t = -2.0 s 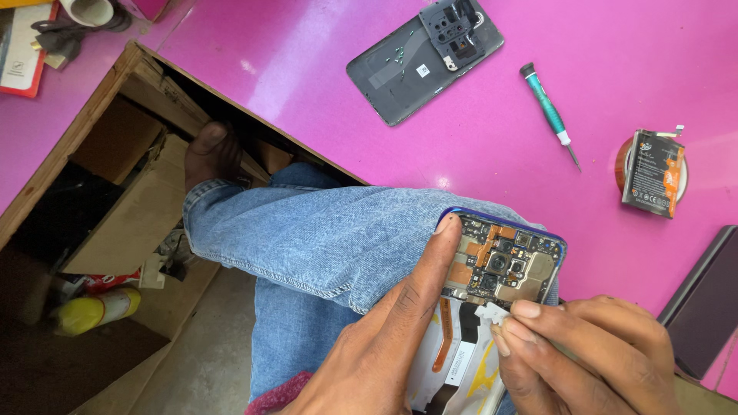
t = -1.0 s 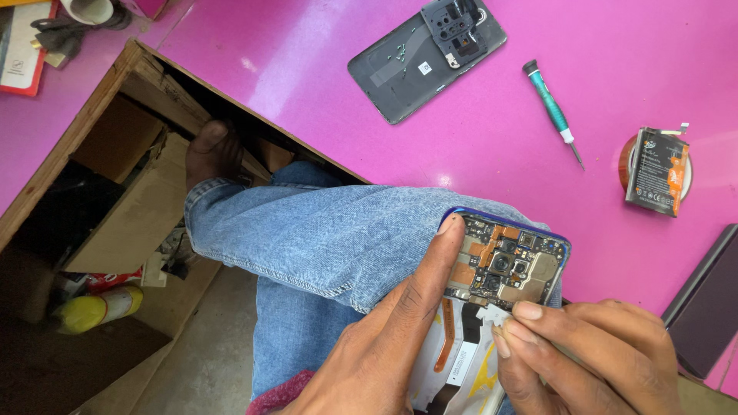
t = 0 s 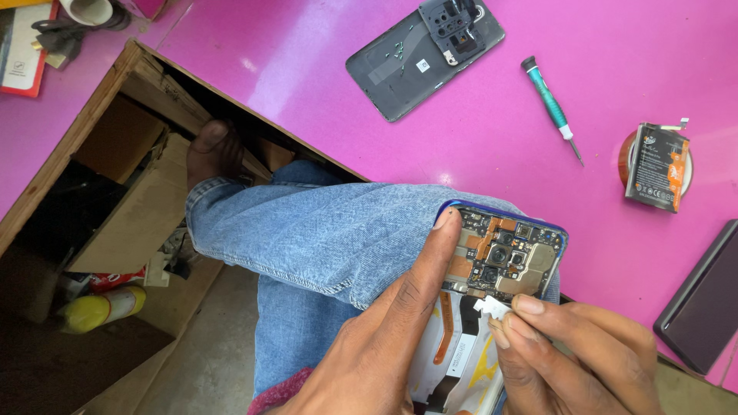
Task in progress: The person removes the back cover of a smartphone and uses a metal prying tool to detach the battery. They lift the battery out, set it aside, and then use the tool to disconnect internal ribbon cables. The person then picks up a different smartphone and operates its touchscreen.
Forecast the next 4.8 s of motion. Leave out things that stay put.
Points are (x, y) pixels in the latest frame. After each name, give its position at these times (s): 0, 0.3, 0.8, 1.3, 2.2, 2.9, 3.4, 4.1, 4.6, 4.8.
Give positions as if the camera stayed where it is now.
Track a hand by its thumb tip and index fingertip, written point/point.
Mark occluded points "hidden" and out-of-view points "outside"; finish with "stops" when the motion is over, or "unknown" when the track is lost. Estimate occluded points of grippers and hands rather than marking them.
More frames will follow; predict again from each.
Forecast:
flat metal prying tool: (496, 309) (499, 307) (531, 321) (523, 323) (510, 326) (508, 326) (510, 323) (507, 322) (508, 321) (498, 325)
left hand: (464, 359)/(435, 217) (471, 365)/(436, 214) (481, 384)/(431, 207) (485, 387)/(427, 202) (470, 338)/(432, 259) (463, 342)/(436, 260) stops
right hand: (495, 327)/(512, 327) (500, 321)/(521, 323) (544, 323)/(574, 320) (621, 359)/(616, 333) (520, 339)/(548, 334) (509, 347)/(540, 336) (505, 324)/(538, 303) (504, 347)/(525, 330) (506, 341)/(522, 322) (505, 344)/(519, 324)

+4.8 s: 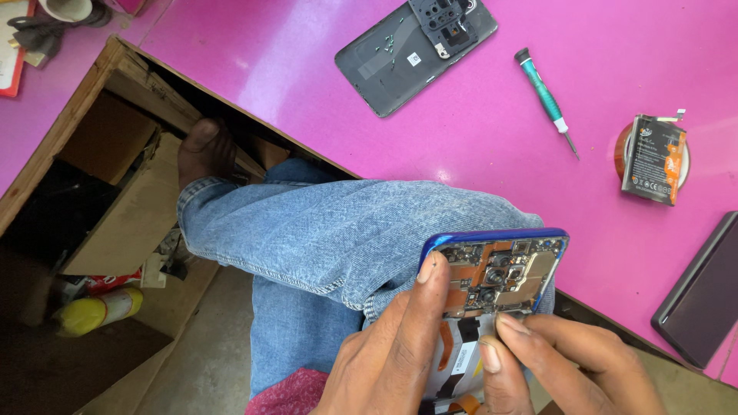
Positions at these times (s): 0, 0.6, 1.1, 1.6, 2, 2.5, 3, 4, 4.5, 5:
opened blue smartphone: (481, 319) (484, 321) (484, 319) (483, 321) (479, 322) (470, 311) (587, 140) (446, 40) (472, 158) (486, 160)
flat metal prying tool: (490, 325) (510, 323) (508, 320) (504, 324) (540, 328) (619, 311) (599, 294) (567, 224) stops
left hand: (451, 348)/(423, 263) (456, 352)/(427, 259) (453, 352)/(427, 259) (454, 348)/(424, 258) (475, 359)/(421, 248) (480, 380)/(408, 224) (495, 257)/(471, 92) (438, 48)/outside (429, 173)/(522, 82) (425, 194)/(513, 107)
right hand: (498, 345)/(512, 324) (500, 339)/(539, 325) (503, 338)/(540, 318) (502, 346)/(538, 334) (522, 321)/(542, 310) (600, 345)/(638, 321) (610, 325)/(620, 310) (591, 246)/(610, 225) (576, 302)/(601, 209) (475, 318)/(507, 276)

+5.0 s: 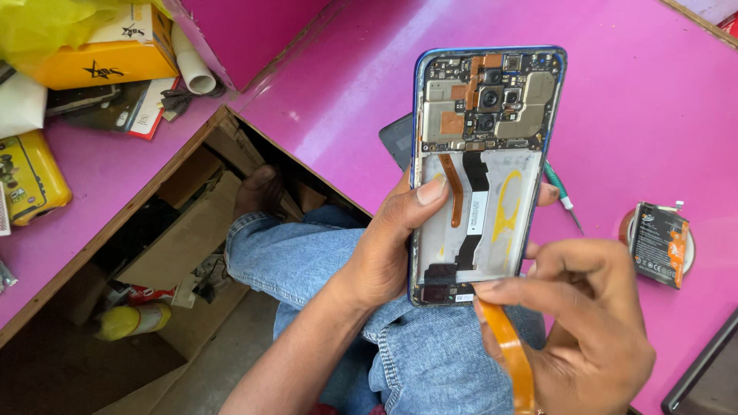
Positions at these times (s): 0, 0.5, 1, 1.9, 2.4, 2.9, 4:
opened blue smartphone: (483, 176) (480, 176) (475, 182) (493, 186) (470, 188) (479, 195) (484, 155)
left hand: (438, 181)/(508, 152) (468, 249)/(494, 150) (486, 238)/(497, 153) (448, 193)/(538, 204) (425, 184)/(517, 181) (411, 175)/(525, 176) (415, 172)/(498, 181)
right hand: (471, 311)/(497, 273) (482, 310)/(504, 294) (481, 302)/(502, 283) (475, 300)/(507, 269) (539, 307)/(567, 273) (548, 304)/(580, 215) (463, 265)/(448, 217)

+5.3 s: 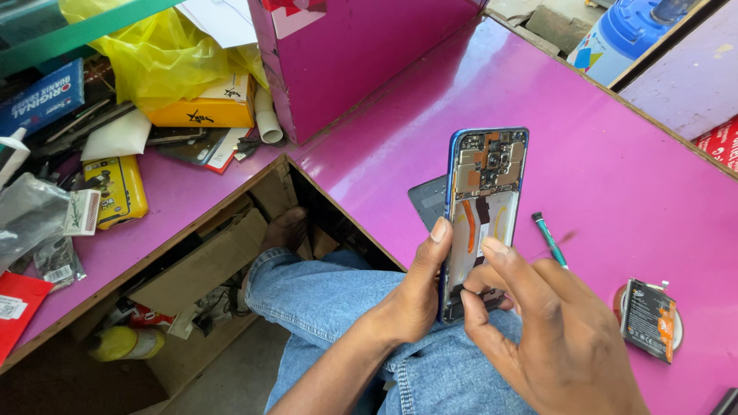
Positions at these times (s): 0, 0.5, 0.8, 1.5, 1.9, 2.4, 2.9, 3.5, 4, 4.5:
opened blue smartphone: (482, 221) (492, 216) (473, 218) (471, 211) (477, 212) (487, 212) (486, 213) (476, 212) (450, 211) (417, 231)
teal precision screwdriver: (555, 250) (555, 250) (555, 250) (555, 250) (569, 232) (552, 297) (536, 283) (548, 289) (615, 309) (533, 273)
left hand: (433, 222)/(505, 248) (441, 222)/(508, 241) (424, 209)/(503, 217) (416, 205)/(498, 204) (422, 205)/(502, 207) (432, 218)/(492, 214) (443, 252)/(494, 219) (457, 295)/(491, 212) (426, 294)/(470, 199) (402, 285)/(445, 226)
right hand: (473, 293)/(500, 240) (466, 298)/(484, 261) (622, 272)/(625, 258) (561, 254)/(577, 240) (568, 236)/(584, 227) (551, 302)/(562, 294) (544, 299)/(552, 279) (550, 303)/(555, 287) (597, 308)/(611, 283) (509, 273)/(521, 262)

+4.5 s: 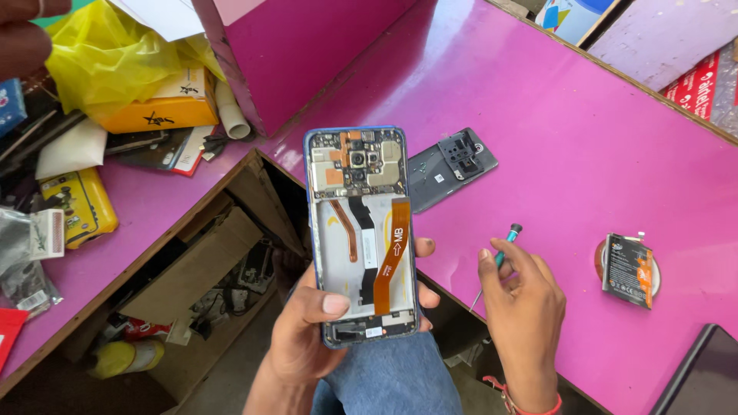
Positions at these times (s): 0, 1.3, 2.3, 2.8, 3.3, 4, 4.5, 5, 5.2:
opened blue smartphone: (363, 235) (387, 271) (392, 273) (389, 257) (393, 260) (394, 267) (398, 278) stops
teal precision screwdriver: (497, 263) (475, 243) stops
left hand: (342, 300)/(400, 223) (366, 299)/(406, 241) (371, 293)/(405, 246) (366, 284)/(409, 236) (371, 285)/(412, 236) (372, 291)/(414, 243) (387, 308)/(405, 273) (387, 313)/(399, 280) (388, 312)/(399, 279)
right hand: (484, 257)/(497, 244) (459, 254)/(488, 238) (463, 257)/(486, 243) (497, 271)/(501, 260) (531, 292)/(523, 255) (501, 285)/(530, 248) (414, 316)/(442, 274) (417, 322)/(421, 310) (413, 332)/(420, 315)

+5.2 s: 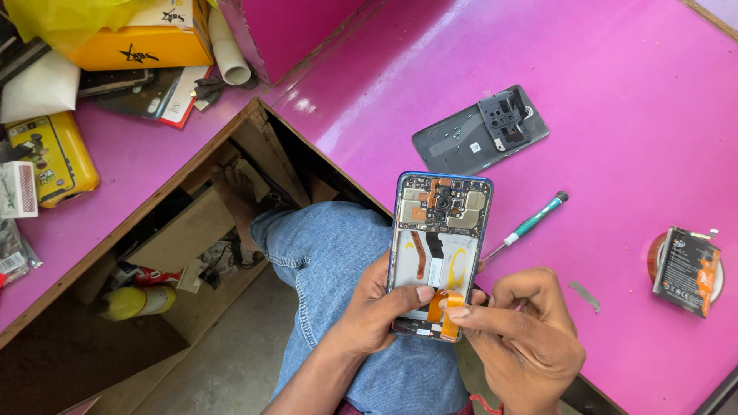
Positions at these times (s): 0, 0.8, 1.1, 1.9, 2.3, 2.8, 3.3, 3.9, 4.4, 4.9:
opened blue smartphone: (437, 256) (436, 257) (438, 258) (422, 248) (417, 251) (423, 249) (420, 249) (431, 245) (442, 253) (438, 255)
flat metal prying tool: (585, 296) (585, 296) (585, 296) (585, 296) (585, 296) (636, 286) stops
teal precision screwdriver: (528, 225) (528, 225) (528, 225) (528, 225) (528, 225) (528, 225) (547, 217) outside hidden hidden
left hand: (424, 292)/(436, 255) (429, 295)/(450, 246) (437, 306)/(452, 248) (432, 298)/(442, 247) (431, 296)/(438, 248) (436, 295)/(443, 244) (433, 290)/(437, 240) (440, 288)/(450, 235) (442, 306)/(453, 235) (439, 304)/(450, 235)
right hand: (452, 318)/(466, 304) (455, 344)/(467, 336) (459, 359)/(472, 356) (575, 364)/(600, 301) (548, 369)/(540, 332) (600, 332)/(645, 292) (508, 229)/(520, 220) outside (654, 260)/(656, 261) (617, 279)/(618, 282)

